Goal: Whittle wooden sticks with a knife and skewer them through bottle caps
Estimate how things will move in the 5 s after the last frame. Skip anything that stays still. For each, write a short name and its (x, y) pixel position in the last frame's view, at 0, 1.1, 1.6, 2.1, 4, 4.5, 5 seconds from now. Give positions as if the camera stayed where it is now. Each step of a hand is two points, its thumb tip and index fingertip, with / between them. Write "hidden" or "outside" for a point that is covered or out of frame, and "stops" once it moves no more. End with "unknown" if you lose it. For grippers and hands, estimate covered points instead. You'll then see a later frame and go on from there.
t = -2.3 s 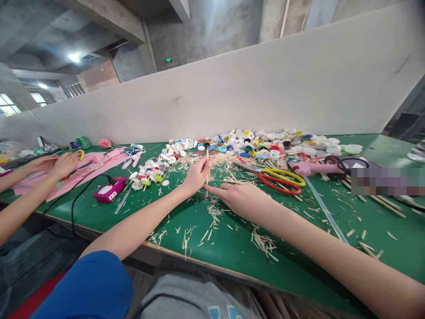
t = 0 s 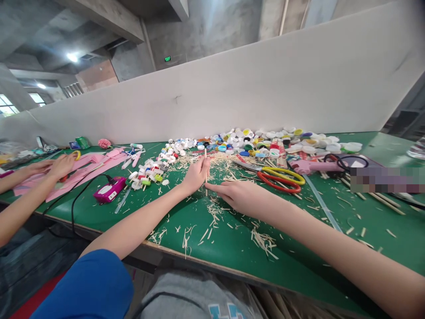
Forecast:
red and black handled scissors: hidden hidden hidden (232, 201) (249, 194) (243, 193) (230, 190)
right hand: (223, 193)/(206, 187) (224, 193)/(206, 185) (221, 196)/(206, 192) (228, 200)/(210, 195) (268, 254)/(239, 220) (239, 193)/(243, 191) (228, 191)/(222, 185)

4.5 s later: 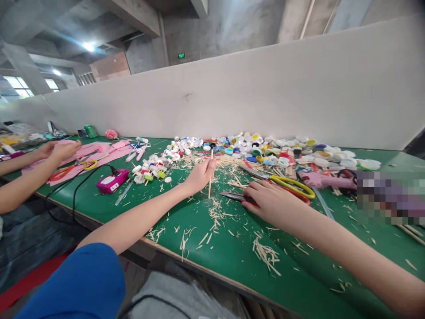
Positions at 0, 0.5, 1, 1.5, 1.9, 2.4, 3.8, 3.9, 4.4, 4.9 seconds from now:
thin wooden stick: (211, 174) (212, 173) (214, 173) (212, 170) (214, 172) (212, 174) (212, 175) (212, 175) (217, 176) (221, 173)
red and black handled scissors: (248, 200) (235, 196) (235, 200) (230, 199) (228, 203) (232, 199) (236, 195) stops
left hand: (216, 159)/(213, 173) (216, 159)/(214, 173) (217, 161)/(215, 174) (216, 159)/(214, 173) (217, 160)/(215, 174) (217, 160)/(215, 174) (216, 159)/(214, 175) (216, 159)/(214, 175) (225, 165)/(221, 179) (229, 166)/(226, 177)
right hand: (244, 200)/(248, 198) (233, 197)/(227, 189) (233, 200)/(223, 187) (231, 201)/(222, 188) (231, 205)/(222, 197) (232, 201)/(223, 187) (248, 199)/(235, 189) (249, 197)/(234, 188) (252, 199)/(234, 194) (258, 200)/(235, 195)

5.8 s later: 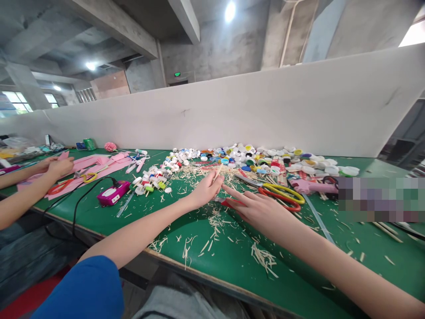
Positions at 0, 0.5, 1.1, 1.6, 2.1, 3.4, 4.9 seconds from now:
thin wooden stick: (216, 180) (218, 184) (216, 182) (207, 182) (209, 179) (213, 180) (212, 182)
left hand: (225, 175)/(219, 184) (231, 181)/(220, 187) (227, 177)/(220, 183) (209, 164)/(212, 177) (215, 169)/(215, 181) (219, 172)/(216, 187) (217, 171)/(214, 187)
right hand: (246, 209)/(229, 203) (245, 209)/(228, 203) (244, 208)/(228, 201) (242, 204)/(234, 196) (239, 208)/(223, 196) (239, 206)/(221, 192) (240, 209)/(223, 196)

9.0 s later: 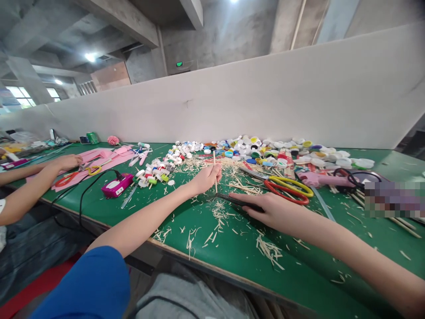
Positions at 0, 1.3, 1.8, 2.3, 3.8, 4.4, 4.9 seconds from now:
red and black handled scissors: (242, 203) (241, 198) (243, 204) (246, 197) (242, 196) (239, 193) (238, 193)
right hand: (247, 207)/(229, 195) (246, 201)/(227, 189) (247, 207)/(231, 195) (251, 201)/(232, 187) (244, 198)/(227, 187) (242, 196)/(227, 187) (240, 196)/(226, 186)

